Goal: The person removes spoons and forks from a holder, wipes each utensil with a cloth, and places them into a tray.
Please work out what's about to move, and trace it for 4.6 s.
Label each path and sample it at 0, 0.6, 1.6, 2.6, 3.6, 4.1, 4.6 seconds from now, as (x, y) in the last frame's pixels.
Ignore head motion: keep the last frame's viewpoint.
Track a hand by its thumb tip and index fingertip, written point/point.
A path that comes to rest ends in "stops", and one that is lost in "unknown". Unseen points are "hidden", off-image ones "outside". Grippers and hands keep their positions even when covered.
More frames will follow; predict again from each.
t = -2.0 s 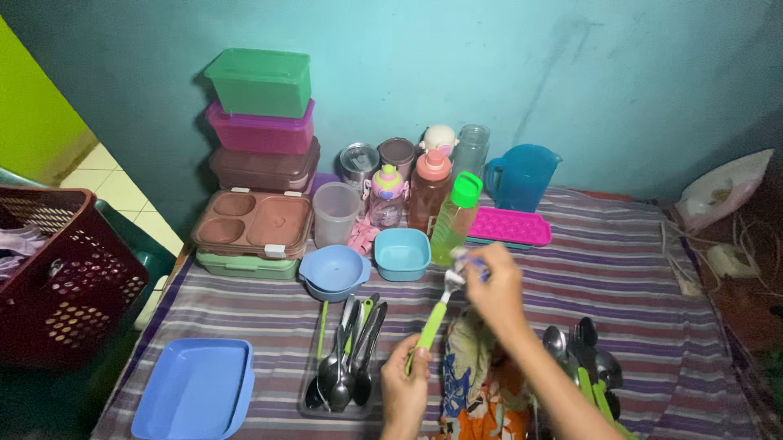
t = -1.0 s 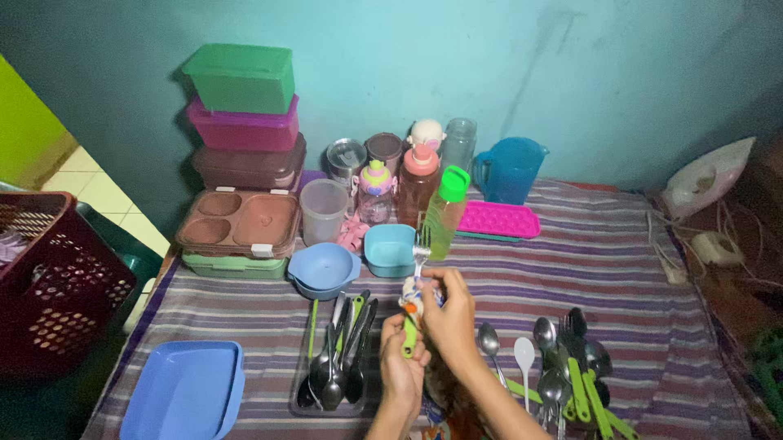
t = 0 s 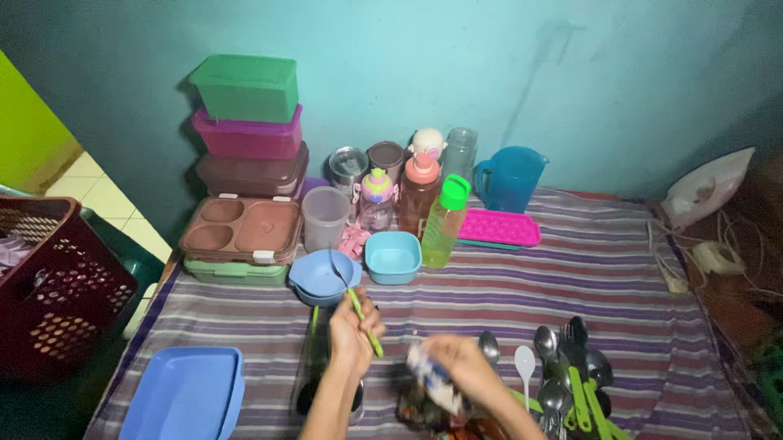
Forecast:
floral patterned cloth: (436, 394) (470, 404) (416, 383) (466, 416) (490, 439) (459, 435) (451, 439)
green-handled fork: (354, 299) (390, 317) (354, 343) (327, 350) stops
metal spoon: (491, 357) (491, 357) (491, 357) (491, 357) (458, 306) (432, 375) (428, 377)
left hand: (349, 288)/(361, 293) (382, 306)/(400, 300) (338, 363)/(339, 348) (409, 353)/(405, 341) (445, 294)/(447, 295) (404, 329)/(424, 325) (405, 334)/(421, 321)
right hand: (424, 347)/(417, 350) (411, 350)/(404, 338) (391, 321)/(394, 330) (500, 389)/(491, 396) (550, 384)/(542, 376) (422, 328)/(425, 320) (418, 331)/(420, 321)

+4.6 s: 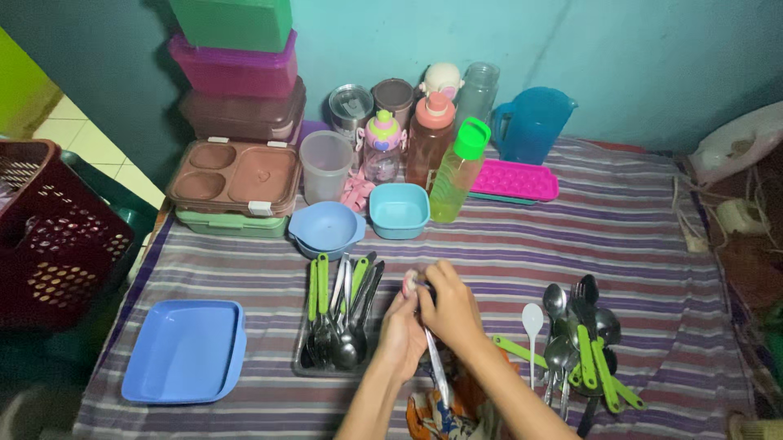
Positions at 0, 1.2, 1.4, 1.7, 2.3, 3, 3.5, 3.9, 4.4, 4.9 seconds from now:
floral patterned cloth: (450, 401) (459, 386) (463, 386) (452, 350) (449, 375) (450, 370) (425, 365) (454, 372) (533, 430) (513, 396)
metal spoon: (431, 342) (420, 342) (413, 326) (406, 323) (421, 308) (363, 295) (333, 320) hidden hidden hidden
white plastic spoon: (532, 337) (532, 337) (532, 337) (532, 337) (532, 337) (532, 337) (532, 337) (532, 337) (536, 346) (487, 290)
left hand: (407, 294)/(424, 282) (422, 308)/(430, 306) (379, 278)/(419, 277) (399, 269)/(427, 273) (414, 242)/(436, 261) (329, 317)/(319, 311) (327, 362)/(316, 357) (368, 329)/(358, 319) (537, 373)/(531, 372) (484, 320)/(478, 315)
right hand: (421, 292)/(423, 283) (414, 276)/(424, 274) (410, 292)/(418, 290) (452, 281)/(448, 286) (424, 305)/(416, 304) (412, 264)/(411, 269) (347, 261)/(353, 262) (477, 320)/(469, 314) (628, 408)/(617, 398) (589, 337)/(575, 327)

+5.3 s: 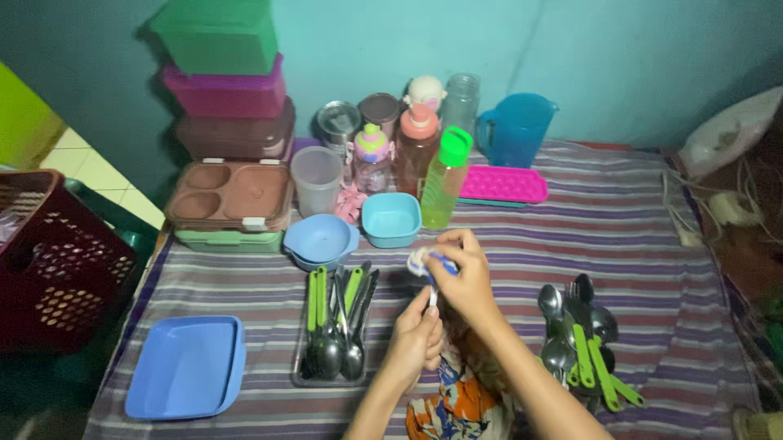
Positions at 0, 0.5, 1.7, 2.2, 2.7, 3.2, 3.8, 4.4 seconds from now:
floral patterned cloth: (462, 391) (457, 388) (448, 390) (450, 394) (448, 381) (451, 361) (443, 385) (439, 376)
white plastic spoon: (432, 291) (425, 281) (414, 291) (416, 293) (416, 297) (389, 280) (393, 260) (309, 280)
left hand: (435, 308)/(431, 285) (428, 307)/(424, 273) (421, 302)/(426, 281) (420, 297)/(421, 270) (409, 296)/(414, 308) (388, 286)/(397, 275) (382, 249)/(398, 250) (288, 302)/(282, 296)
right hand: (428, 259)/(429, 245) (419, 239)/(414, 235) (415, 256)/(427, 252) (414, 257)/(423, 258) (424, 264)/(434, 246) (431, 239)/(419, 243) (415, 308)/(413, 302) (410, 301)/(405, 309)

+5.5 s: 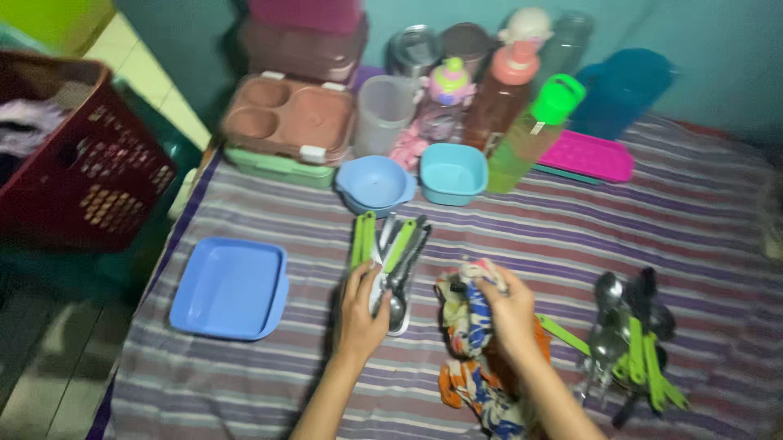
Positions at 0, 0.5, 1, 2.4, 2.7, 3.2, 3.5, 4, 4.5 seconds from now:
floral patterned cloth: (480, 348) (542, 371) (582, 389) (522, 347) (525, 344) (521, 339) (525, 331) (520, 348) (513, 359)
green-handled spoon: hidden hidden hidden (475, 253) (482, 246) (485, 249) (471, 248) (479, 252) (461, 217)
left hand: (388, 295)/(382, 267) (581, 264)/(580, 249) (610, 329)/(588, 325) (482, 245)/(482, 239) (487, 245)/(487, 211) (486, 238)/(492, 212) (482, 229)/(481, 233) (489, 233)/(497, 232) (455, 203)/(481, 196)
right hand: (475, 283)/(475, 269) (668, 343)/(672, 331) (668, 368)/(674, 359) (516, 212)/(519, 206) (506, 195)/(509, 186) (515, 181)/(527, 180) (541, 181)/(543, 181) (494, 217)/(503, 202) (479, 219)/(482, 209)

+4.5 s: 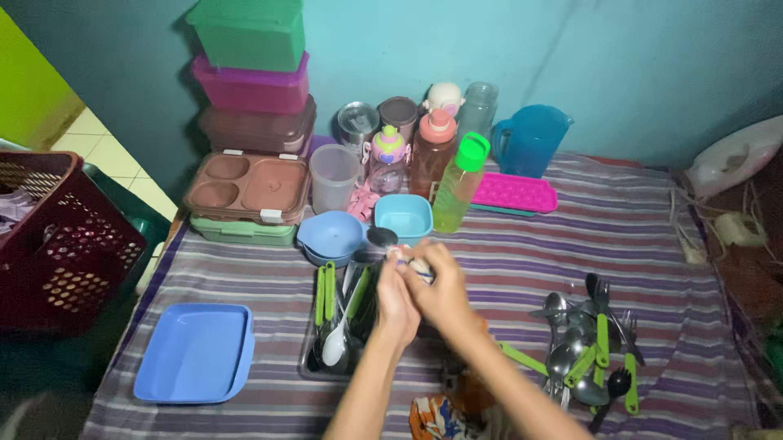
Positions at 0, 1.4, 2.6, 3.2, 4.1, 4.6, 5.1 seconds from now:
floral patterned cloth: (455, 391) (453, 397) (447, 361) (466, 349) (418, 364) (473, 400) outside
green-handled spoon: (398, 263) (407, 255) (419, 259) (422, 271) (338, 322) (355, 326) (355, 326)
metal spoon: hidden (554, 370) (554, 370) hidden hidden hidden (590, 368)
left hand: (390, 251)/(413, 242) (399, 234)/(436, 243) (407, 214)/(434, 226) (383, 280)/(381, 269) (342, 358)/(336, 336) (377, 353)/(375, 332) (573, 387)/(559, 369)
right hand: (411, 263)/(413, 254) (418, 267)/(417, 253) (432, 288)/(435, 269) (482, 260)/(478, 254) (369, 261)/(377, 252) (512, 355)/(492, 353) outside

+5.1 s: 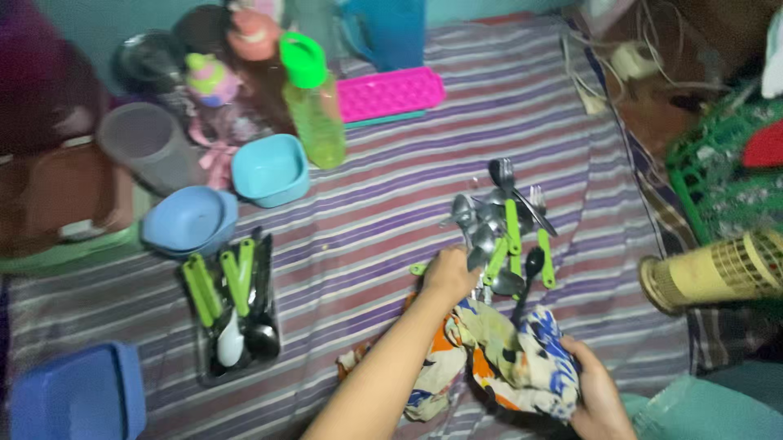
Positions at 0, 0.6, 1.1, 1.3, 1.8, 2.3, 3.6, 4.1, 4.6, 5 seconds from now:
floral patterned cloth: (489, 354) (450, 347) (389, 316) (388, 282) (362, 323) (359, 314) (352, 313) (347, 313) (348, 325) (359, 308)
metal spoon: (480, 254) (478, 227) (289, 201) (255, 240) (241, 254) (235, 264) (252, 250) (222, 238) (217, 272) (202, 276)
left hand: (480, 270)/(466, 256) (473, 206)/(468, 206) (326, 205)/(341, 208) (291, 231)/(308, 222) (296, 243)/(293, 204) (296, 244)/(293, 205) (301, 235)/(297, 224) (282, 238)/(275, 230) (227, 198)/(253, 195) (203, 249)/(202, 228)
right hand: (562, 343)/(538, 344) (468, 279)/(474, 276) (371, 237)/(364, 237) (376, 190)/(369, 177) (275, 187)/(250, 174) (282, 202)/(258, 188) (272, 181)/(251, 170) (277, 213)/(281, 213) (289, 251)/(285, 259) (340, 223)/(332, 224)

